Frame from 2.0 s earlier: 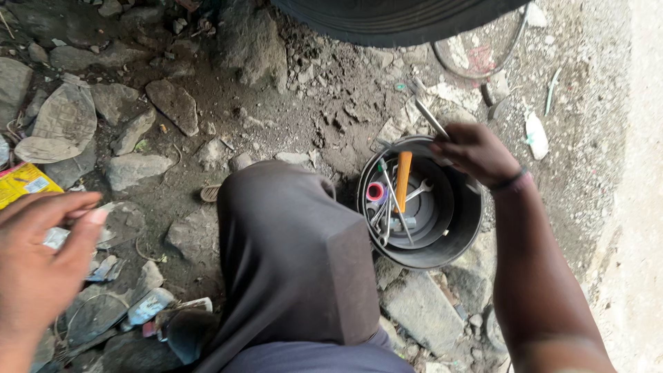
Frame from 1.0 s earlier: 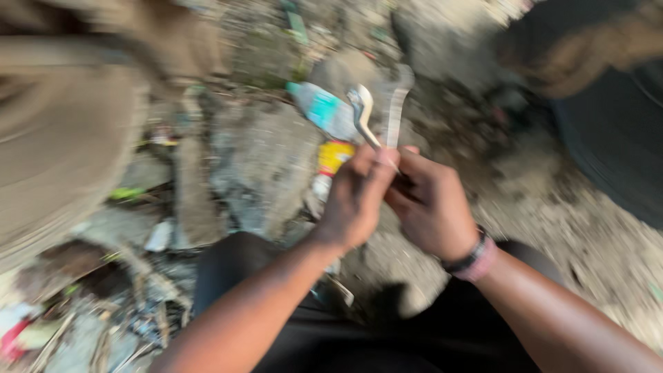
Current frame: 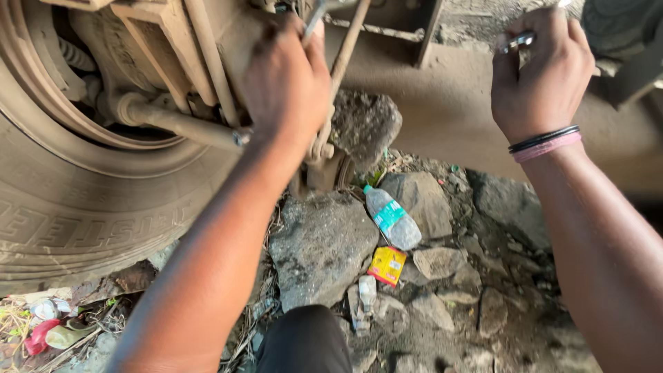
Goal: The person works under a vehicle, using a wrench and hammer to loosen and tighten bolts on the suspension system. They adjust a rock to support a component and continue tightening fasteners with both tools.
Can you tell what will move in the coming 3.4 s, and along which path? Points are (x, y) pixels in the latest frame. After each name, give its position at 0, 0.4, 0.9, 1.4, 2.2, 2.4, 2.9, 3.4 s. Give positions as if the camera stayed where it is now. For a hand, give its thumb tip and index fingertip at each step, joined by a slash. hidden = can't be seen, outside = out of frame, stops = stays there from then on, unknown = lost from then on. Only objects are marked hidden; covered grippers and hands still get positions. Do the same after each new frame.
offset ring spanner: (285, 67) (306, 73) (304, 62) (314, 69) (316, 81) (314, 88) (311, 87) (325, 74)
double open-ended wrench: (534, 33) (502, 9) outside outside outside outside outside outside
left hand: (313, 36)/(304, 43) (323, 58)/(309, 36) (310, 52)/(300, 41) (313, 59)/(301, 57) (316, 74)/(306, 68) (316, 80)/(305, 72) (313, 73)/(301, 72) (320, 59)/(305, 64)
right hand: (518, 58)/(523, 43) (483, 55)/(488, 42) (458, 47)/(468, 22) (451, 53)/(452, 28) (463, 51)/(462, 29) (470, 49)/(472, 19) (485, 65)/(470, 41) (433, 78)/(430, 71)

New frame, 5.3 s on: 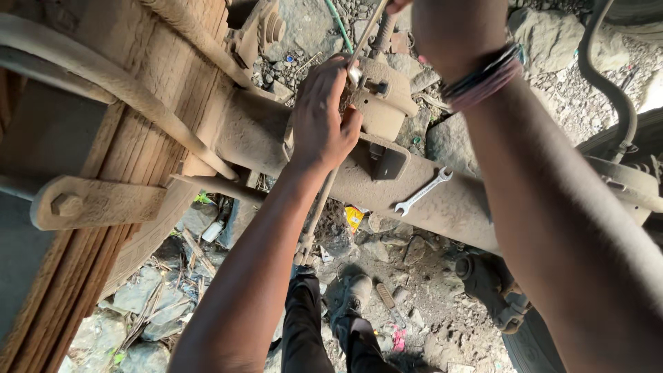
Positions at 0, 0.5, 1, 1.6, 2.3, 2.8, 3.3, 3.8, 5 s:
offset ring spanner: (373, 21) (371, 18) (395, 19) (399, 10) (355, 50) (363, 22) (357, 34) (352, 47) outside
left hand: (346, 103)/(344, 67) (349, 103)/(347, 67) (350, 99)/(339, 54) (354, 100)/(350, 62) (350, 92)/(347, 54) (344, 85)/(346, 82) (347, 86)/(348, 70) (351, 76)/(350, 57) (354, 62)/(355, 59)

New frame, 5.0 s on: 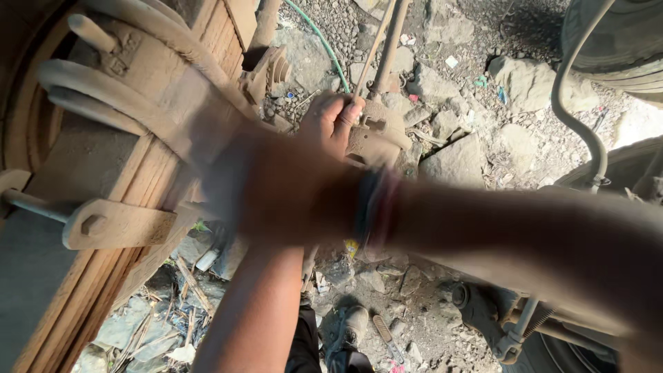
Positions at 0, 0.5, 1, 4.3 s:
offset ring spanner: (377, 44) (376, 30) (395, 48) (367, 69)
left hand: (355, 103)/(356, 101) (353, 102)/(349, 104) (351, 99)/(348, 107) (353, 125)/(353, 102)

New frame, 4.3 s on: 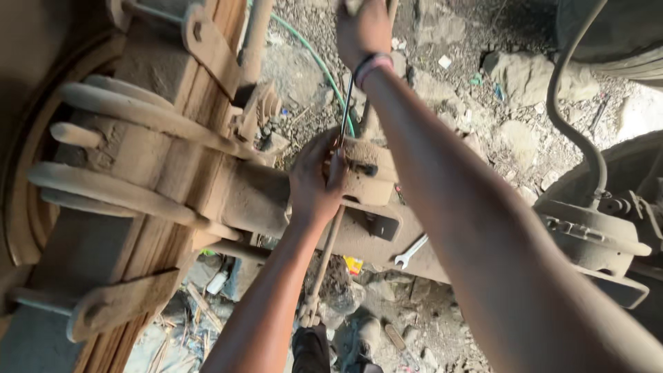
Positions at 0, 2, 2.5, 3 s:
offset ring spanner: (349, 91) (343, 96) (348, 60) (342, 80)
left hand: (336, 150)/(337, 125) (334, 151)/(338, 144) (332, 141)/(333, 134) (333, 142)/(331, 131)

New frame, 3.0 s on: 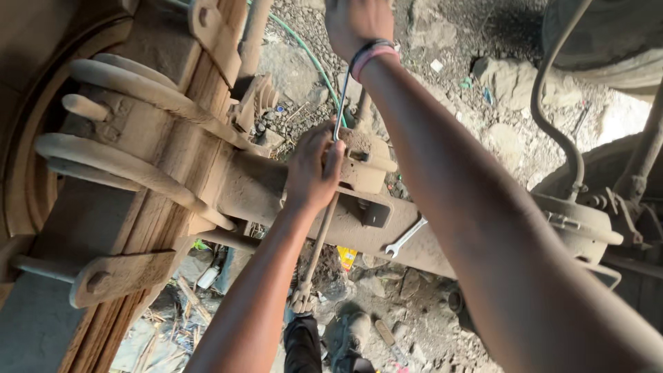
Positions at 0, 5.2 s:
offset ring spanner: (346, 83) (343, 98)

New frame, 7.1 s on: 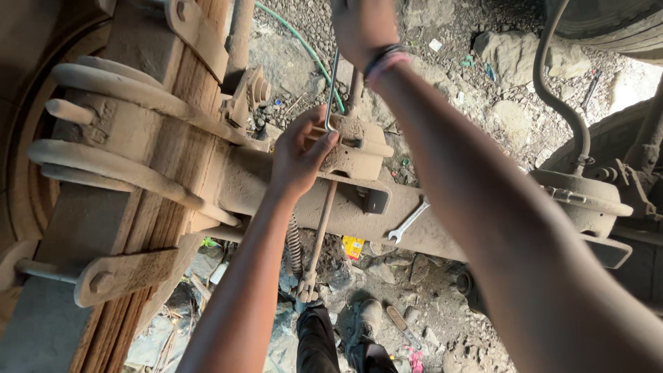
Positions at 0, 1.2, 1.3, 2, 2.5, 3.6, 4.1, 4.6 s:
offset ring spanner: (335, 73) (302, 103) (323, 79) (321, 83) (306, 174) (314, 194) (305, 112) (342, 62)
left hand: (335, 132)/(330, 114) (331, 137)/(332, 135) (332, 138)/(333, 129) (328, 126)/(330, 116) (330, 133)/(334, 114) (326, 133)/(341, 126) (331, 126)/(335, 130) (342, 122)/(341, 124)
right hand: outside (311, 80)/(315, 61) (321, 48)/(327, 33) (311, 19)/(315, 19) (288, 217)/(286, 197) (287, 248)/(296, 238) (308, 121)/(311, 107) (332, 14)/(334, 2)

